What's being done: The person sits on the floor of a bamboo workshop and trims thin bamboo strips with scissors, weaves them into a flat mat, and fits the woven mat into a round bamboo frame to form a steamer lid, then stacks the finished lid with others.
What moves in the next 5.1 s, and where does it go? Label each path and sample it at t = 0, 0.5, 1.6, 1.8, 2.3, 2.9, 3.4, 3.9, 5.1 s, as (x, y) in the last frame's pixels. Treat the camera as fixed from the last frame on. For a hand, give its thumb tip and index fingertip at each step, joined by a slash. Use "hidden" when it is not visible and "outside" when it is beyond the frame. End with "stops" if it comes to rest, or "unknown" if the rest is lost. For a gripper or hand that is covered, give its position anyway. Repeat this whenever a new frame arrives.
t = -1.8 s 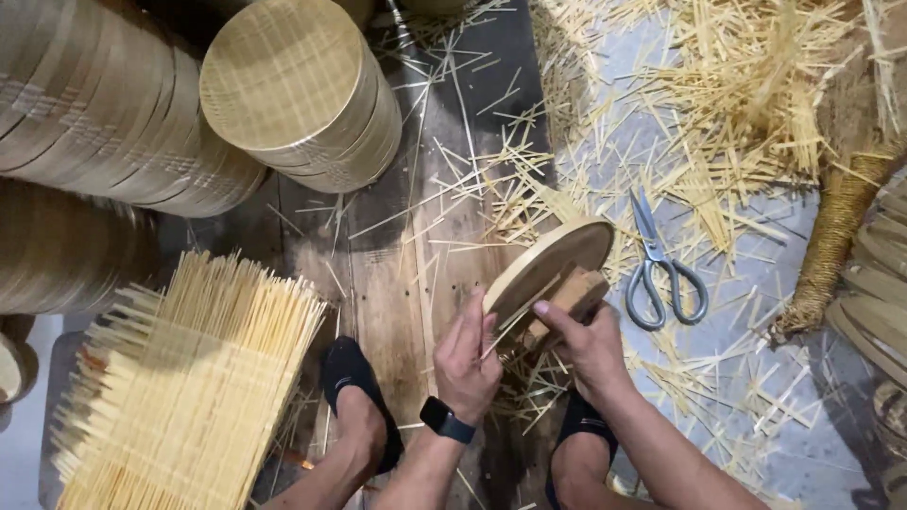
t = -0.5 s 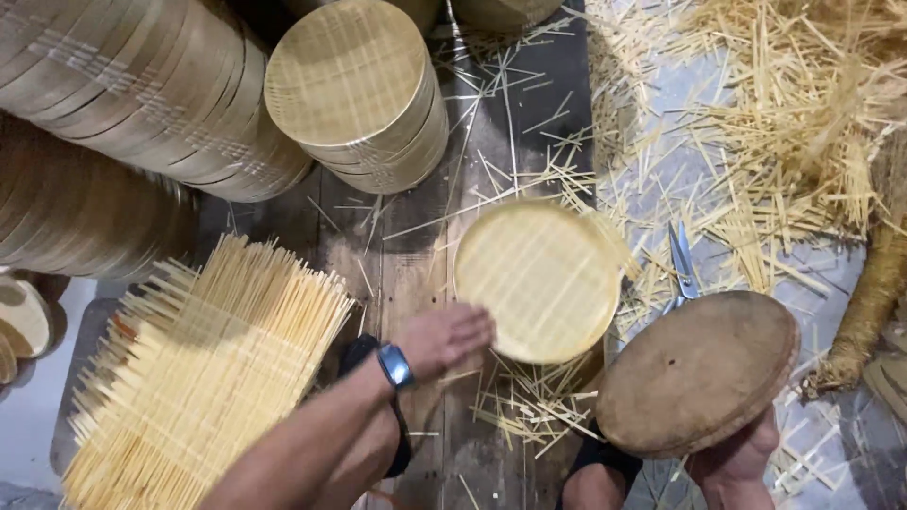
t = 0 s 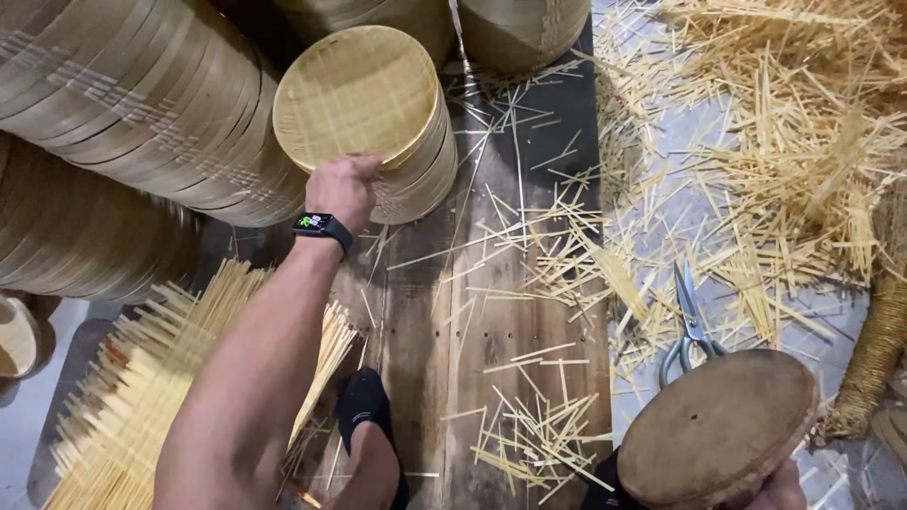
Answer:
round woven bamboo lid: (354, 96) (373, 94) stops
woven bamboo mat: (170, 390) (170, 390) (173, 431) (143, 471) (213, 442) (481, 398) (519, 362) (522, 357) (520, 339)
left hand: (360, 172)/(382, 160) (425, 217)/(418, 187) (257, 406)/(250, 397) (227, 393)/(224, 395) (298, 437)/(277, 418) (456, 477)/(484, 446) (490, 393)/(447, 353) (495, 389)/(457, 347) (487, 375)/(470, 344)

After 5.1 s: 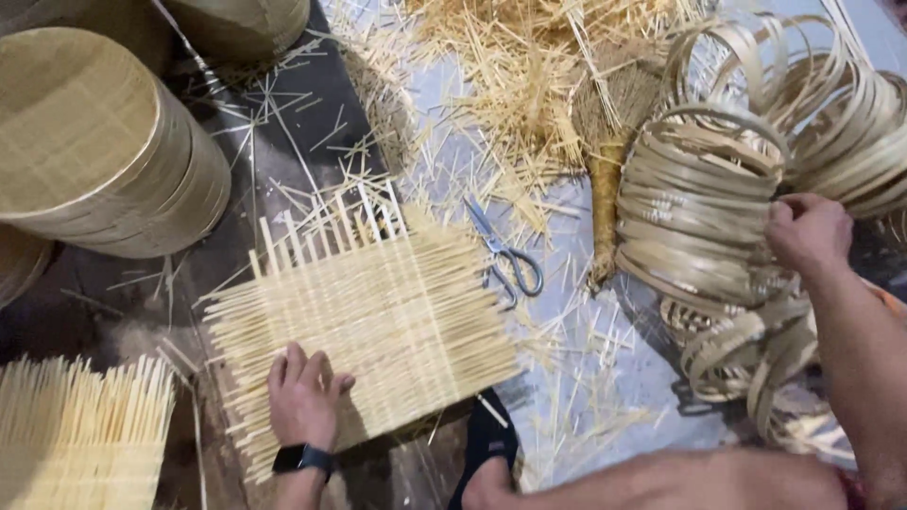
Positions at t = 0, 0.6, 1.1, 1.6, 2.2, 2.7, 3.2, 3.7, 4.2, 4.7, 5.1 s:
woven bamboo mat: (361, 329) (361, 329) (361, 329) (359, 317) (368, 346) stops
thin bamboo hoop: hidden hidden hidden hidden outside (868, 345) (456, 328) (489, 445) (499, 480) outside outside
bunch of bamboo hoops: (701, 205) (717, 190) (793, 216) (853, 286) (781, 319) stops
left hand: (349, 378)/(321, 357) (346, 392)/(318, 368) (351, 378)/(319, 355) (355, 373)/(323, 352) (357, 372)/(339, 347) (421, 347)/(399, 312) (317, 330)/(346, 337) (394, 357)/(416, 391) (394, 396)/(424, 399) (373, 444)/outside (373, 450)/(413, 503)
right hand: (766, 207)/(771, 203) (733, 176)/(763, 180) (854, 318)/(842, 303) outside (894, 367)/outside (741, 350)/(735, 316) (576, 269)/(568, 238) (446, 362)/(475, 315) (441, 421)/(471, 346) outside/(444, 483) outside/(425, 484)

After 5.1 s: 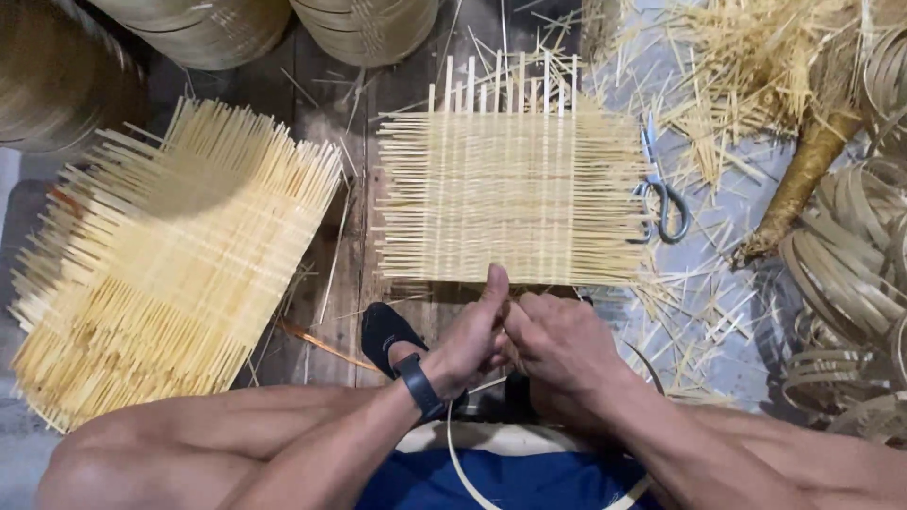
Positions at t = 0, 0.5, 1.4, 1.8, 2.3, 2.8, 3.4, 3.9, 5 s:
woven bamboo mat: (507, 193) (507, 193) (507, 193) (507, 193) (507, 193) (507, 193) (507, 193) (512, 168) (499, 174)
thin bamboo hoop: (550, 418) (530, 220) (529, 252) (494, 209) (484, 212) (488, 214) (487, 214) (504, 215) (489, 214)
left hand: (491, 270)/(502, 330) (400, 203)/(441, 227) (424, 197)/(441, 217) (396, 176)/(401, 187) (413, 211)/(406, 204) (418, 212)/(408, 207) (418, 209)/(410, 206) (488, 145)/(490, 147) (489, 130)/(473, 147)
right hand: (506, 341)/(515, 321) (657, 213)/(621, 216) (650, 215)/(627, 249) (585, 196)/(578, 199) (557, 203)/(562, 191) (561, 209)/(569, 203) (561, 211)/(568, 208) (451, 279)/(459, 227) (532, 136)/(531, 171)

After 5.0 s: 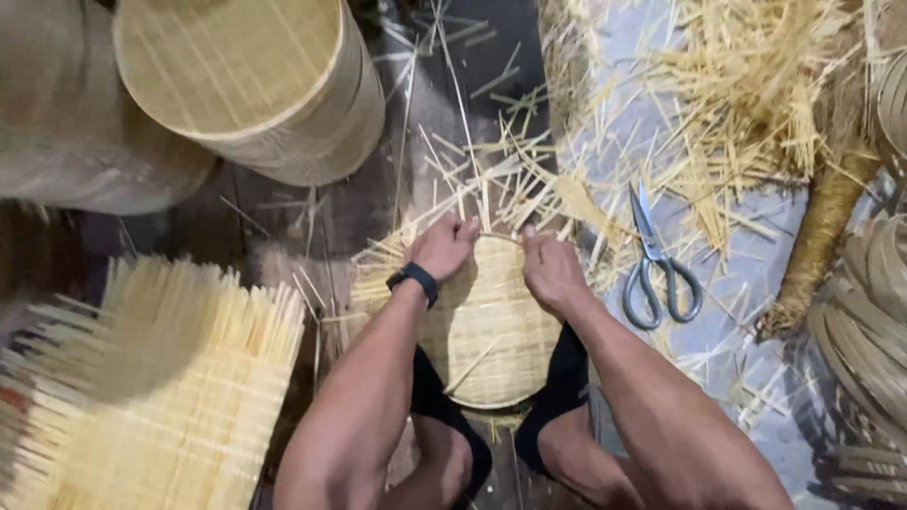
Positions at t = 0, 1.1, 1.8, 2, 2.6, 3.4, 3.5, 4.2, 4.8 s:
round wooden mold with handle: hidden hidden (509, 332) (510, 348) (499, 324) (492, 316) (494, 320) (520, 335) (512, 325)
woven bamboo mat: (489, 319) (479, 317) (507, 313) (508, 337) (491, 317) (493, 321) (495, 325) (517, 339) (506, 327)
thin bamboo hoop: (489, 320) (479, 319) (509, 335) (510, 348) (499, 327) (492, 319) (494, 323) (520, 335) (512, 325)
large metal scissors: (653, 261) (653, 261) (653, 261) (662, 276) (788, 298) (609, 325) (601, 318) (610, 297) (618, 299)
left hand: (476, 223)/(462, 235) (422, 247)/(413, 258) (480, 410)/(496, 396) (484, 360)/(459, 304) (521, 362)/(528, 292) (546, 335)/(495, 288) (549, 341)/(501, 292) (544, 370)/(539, 308) (540, 367)/(535, 305)
right hand: (529, 225)/(533, 256) (491, 205)/(496, 195) (658, 317)/(663, 308) (644, 314)/(672, 289) (703, 323)/(702, 328) (602, 343)/(627, 319) (593, 331)/(617, 314) (611, 310)/(635, 295) (628, 310)/(640, 295)

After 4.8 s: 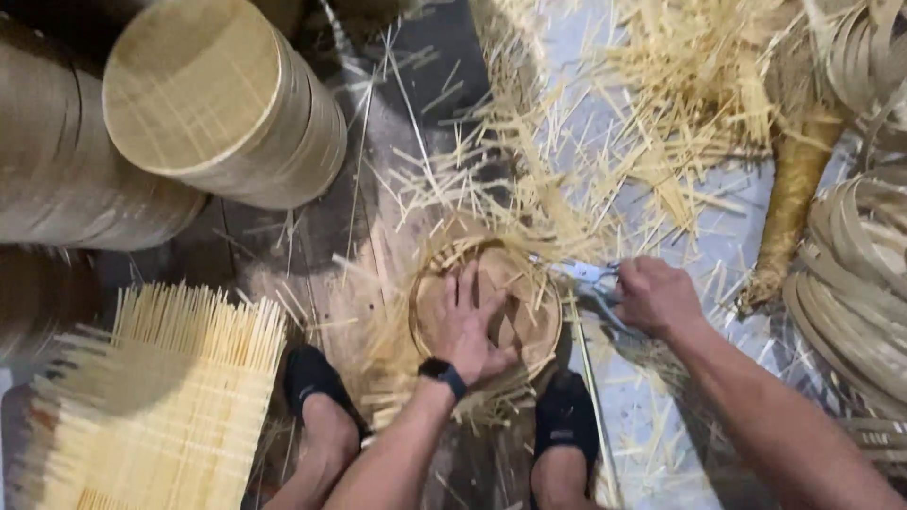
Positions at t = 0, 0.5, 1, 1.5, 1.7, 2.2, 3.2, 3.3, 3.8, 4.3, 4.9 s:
round wooden mold with handle: (485, 312) (486, 314) (484, 325) (474, 326) (480, 322) (473, 320) (477, 323) (481, 326) (477, 330) (494, 334) (494, 334)
woven bamboo mat: (482, 315) (478, 314) (478, 319) (474, 318) (480, 316) (473, 317) (477, 323) (481, 326) (477, 330) (494, 334) (494, 334)
thin bamboo hoop: (485, 312) (486, 314) (484, 325) (474, 326) (480, 322) (473, 320) (477, 323) (481, 326) (477, 330) (494, 334) (494, 334)
large metal scissors: (588, 279) (574, 272) (555, 272) (564, 279) (552, 272) (555, 279) (556, 273) (550, 267) (570, 284) (638, 266) (638, 266)
left hand: (514, 351)/(506, 291) (506, 329)/(453, 272) (497, 354)/(484, 278) (507, 361)/(481, 286) (525, 345)/(491, 293) (506, 381)/(504, 303) (505, 364)/(494, 282) (505, 369)/(506, 286) (479, 383)/(512, 310) (463, 246)/(452, 259) (452, 249)/(442, 246)
right hand: (611, 291)/(624, 275) (587, 293)/(607, 264) (582, 297)/(594, 272) (590, 297)/(603, 284) (563, 285)/(595, 274) (589, 290)/(593, 277) (598, 295)/(603, 281) (586, 286)/(590, 273) (585, 281)/(587, 273) (579, 303)/(582, 284) (588, 257)/(575, 257)

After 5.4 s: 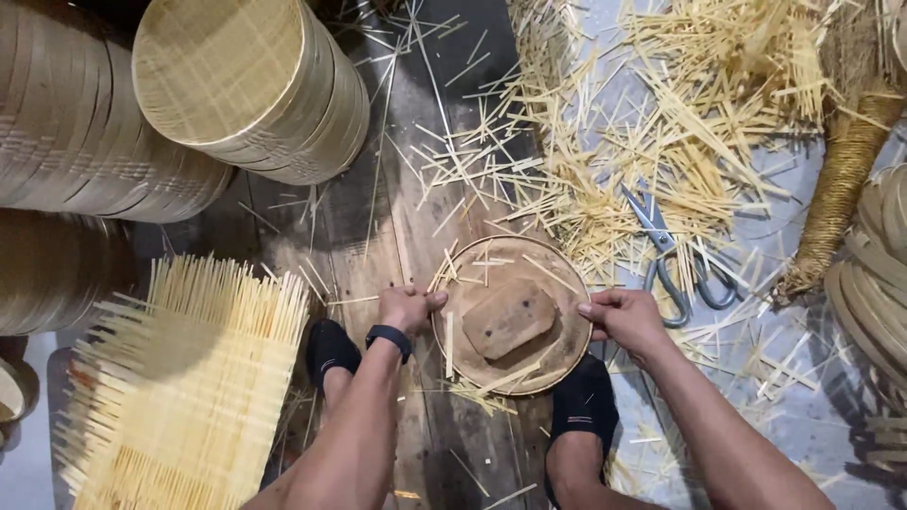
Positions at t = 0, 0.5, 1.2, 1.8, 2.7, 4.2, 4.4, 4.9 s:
round wooden mold with handle: (510, 316) (507, 290) (533, 277) (660, 302) (504, 279) (517, 275) (517, 275) hidden
woven bamboo mat: (510, 316) (507, 291) (526, 260) (464, 273) (188, 23) (207, 52) stops
thin bamboo hoop: (510, 316) (507, 291) (526, 260) (464, 273) (188, 23) (207, 52) stops
woven bamboo mat: (184, 390) (184, 390) (184, 390) (184, 390) (184, 390) (200, 411) (207, 415) (522, 273)
left hand: (444, 296)/(434, 305) (460, 330)/(471, 325) (479, 283)/(482, 260) (399, 238)/(385, 231) (227, 127)/(249, 110) (270, 376)/(266, 368) (268, 377)/(271, 366) (540, 399)/(547, 358)
right hand: (584, 308)/(585, 307) (574, 330)/(574, 342) (514, 337)/(551, 271) (681, 349)/(718, 281) (602, 324)/(569, 313) (594, 337)/(579, 335) (609, 336)/(590, 334) (672, 269)/(651, 277)

